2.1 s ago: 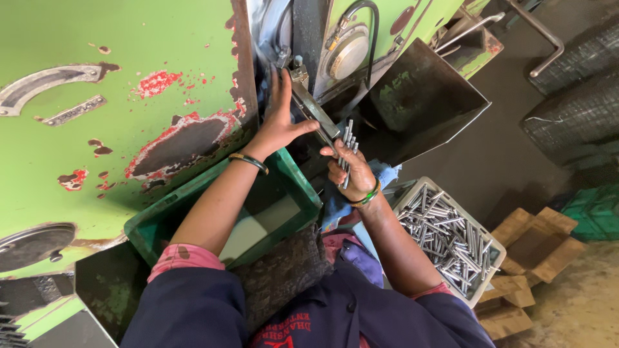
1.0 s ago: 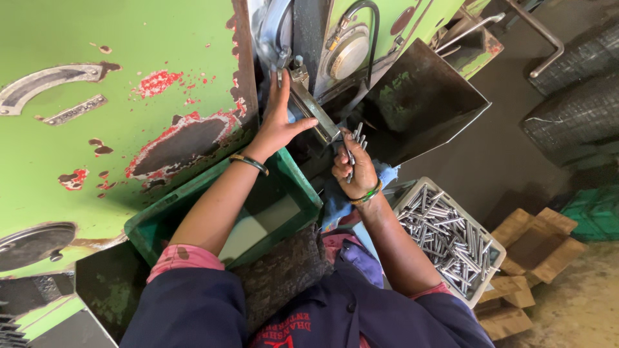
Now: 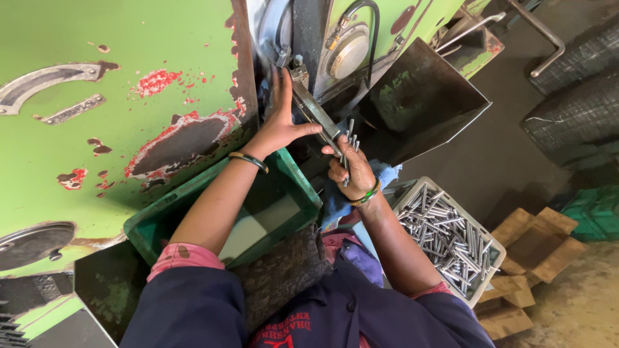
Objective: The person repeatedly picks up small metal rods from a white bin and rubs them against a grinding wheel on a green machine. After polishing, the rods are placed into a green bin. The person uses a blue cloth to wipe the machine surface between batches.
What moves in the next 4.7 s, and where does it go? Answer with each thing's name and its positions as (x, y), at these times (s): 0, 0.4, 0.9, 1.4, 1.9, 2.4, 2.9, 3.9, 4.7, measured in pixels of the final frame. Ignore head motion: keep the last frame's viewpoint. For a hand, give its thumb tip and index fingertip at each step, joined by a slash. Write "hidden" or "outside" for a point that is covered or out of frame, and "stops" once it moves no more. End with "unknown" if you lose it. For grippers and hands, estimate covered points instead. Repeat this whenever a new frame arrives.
left hand: (319, 130)/(282, 69) (305, 103)/(284, 68) (318, 126)/(283, 67) (307, 110)/(283, 68) (314, 121)/(282, 69) (304, 105)/(284, 69) (318, 128)/(282, 68) (317, 128)/(283, 67) (323, 138)/(281, 69)
right hand: (348, 139)/(335, 148) (350, 139)/(344, 129) (350, 137)/(343, 138) (350, 138)/(343, 145) (346, 143)/(340, 146) (346, 140)/(342, 139) (360, 134)/(349, 127) (346, 142)/(341, 147) (347, 138)/(342, 126)

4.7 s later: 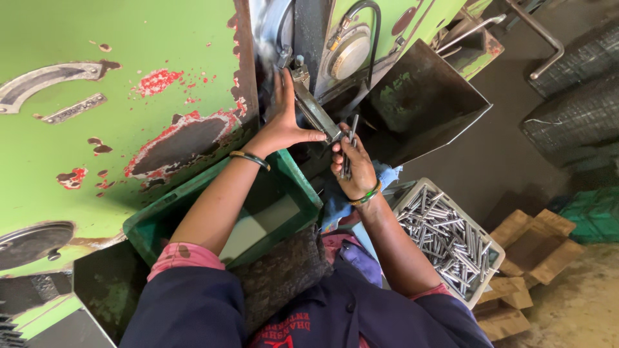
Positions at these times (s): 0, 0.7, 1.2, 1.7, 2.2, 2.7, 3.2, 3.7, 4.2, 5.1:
bunch of small steel rods: (349, 148) (352, 148) (356, 135) (346, 141) (349, 142) (352, 143) (352, 143) (353, 146) (345, 152) (348, 149)
left hand: (323, 139)/(281, 69) (305, 108)/(285, 68) (320, 125)/(283, 68) (313, 114)/(284, 69) (320, 133)/(282, 69) (307, 107)/(286, 69) (318, 126)/(284, 70) (322, 134)/(283, 71) (312, 114)/(287, 69) (319, 128)/(284, 71)
right hand: (348, 139)/(342, 126) (352, 141)/(350, 136) (359, 141)/(345, 126) (348, 139)/(337, 130) (348, 141)/(338, 137) (353, 138)/(345, 146) (349, 140)/(341, 147) (348, 140)/(349, 124) (355, 137)/(339, 124) (349, 140)/(342, 146)

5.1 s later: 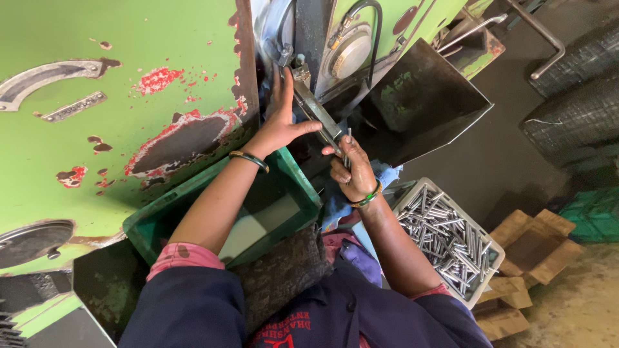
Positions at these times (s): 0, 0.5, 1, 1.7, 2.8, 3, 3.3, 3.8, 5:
left hand: (318, 127)/(284, 68) (322, 132)/(282, 71) (311, 112)/(286, 68) (320, 128)/(285, 68) (313, 115)/(284, 67) (309, 110)/(285, 67) (308, 107)/(285, 66) (314, 117)/(284, 69) (306, 108)/(285, 66)
right hand: (349, 138)/(342, 145) (353, 136)/(343, 123) (359, 134)/(345, 129) (347, 140)/(341, 145) (367, 137)/(354, 138) (364, 136)/(350, 141) (351, 139)/(345, 145) stops

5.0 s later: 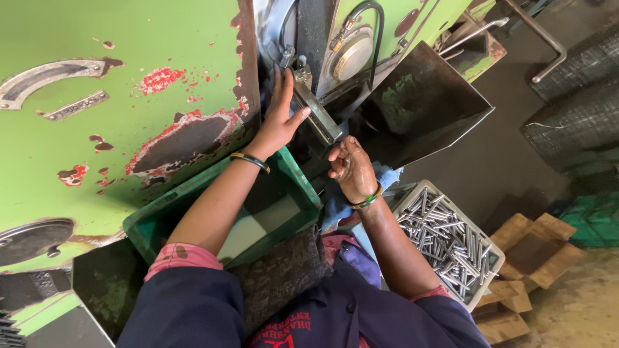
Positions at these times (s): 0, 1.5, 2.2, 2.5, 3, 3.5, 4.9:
left hand: (307, 110)/(288, 68) (318, 111)/(311, 104) (399, 238)/(412, 228) (398, 248)/(409, 241) (394, 243)/(403, 238) (392, 242)/(400, 236) (385, 238)/(398, 233)
right hand: (353, 139)/(343, 147) (358, 135)/(349, 140) (441, 220)/(445, 216) (438, 230)/(430, 207) (424, 231)/(424, 214) (410, 238)/(437, 207) (424, 223)/(430, 213)

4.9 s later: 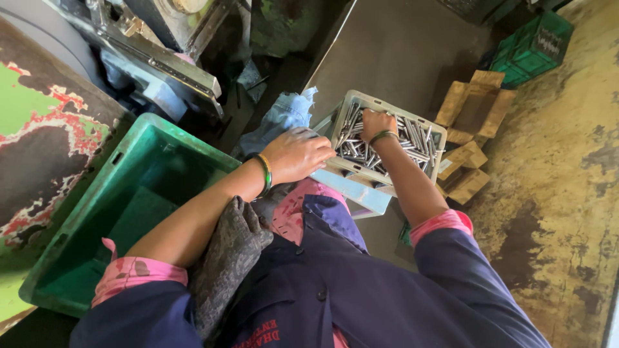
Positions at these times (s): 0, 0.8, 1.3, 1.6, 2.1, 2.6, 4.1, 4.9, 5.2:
bunch of small steel rods: hidden (407, 116) (384, 131) (398, 119) (405, 128) (396, 131) outside outside outside
right hand: (368, 131)/(369, 119) (389, 118)/(397, 115) (369, 128)/(377, 128) (382, 112)/(386, 120) (385, 143)/(394, 132) (382, 140)/(390, 138) outside outside outside

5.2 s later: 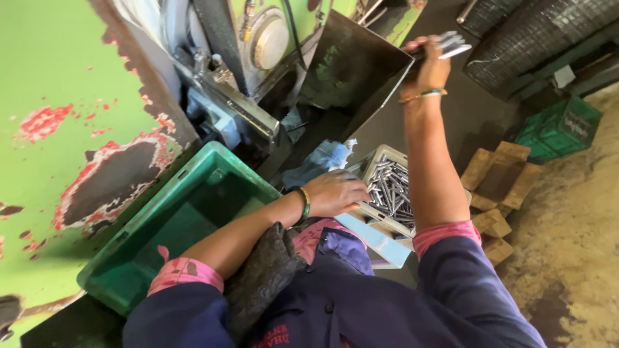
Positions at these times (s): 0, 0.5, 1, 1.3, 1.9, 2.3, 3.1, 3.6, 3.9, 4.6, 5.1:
bunch of small steel rods: (445, 46) (335, 101) (296, 130) (290, 133) (298, 131) (296, 135) (296, 135) (298, 132) (291, 136) (287, 137) (288, 142)
left hand: (358, 209)/(366, 200) (250, 108)/(250, 99) (227, 109)/(197, 86) (252, 130)/(198, 86) (255, 132)/(198, 82) (233, 114)/(197, 80) (235, 114)/(197, 83) (252, 130)/(194, 80) (239, 119)/(195, 80) (225, 109)/(195, 81) (241, 116)/(197, 81)
right hand: (434, 30)/(430, 37) (322, 118)/(311, 85) (287, 130)/(283, 141) (282, 134)/(280, 139) (289, 125)/(280, 120) (291, 129)/(285, 134) (290, 126)/(284, 131) (288, 129)/(284, 118) (278, 136)/(277, 136) (282, 135)/(278, 143) (283, 132)/(279, 139)

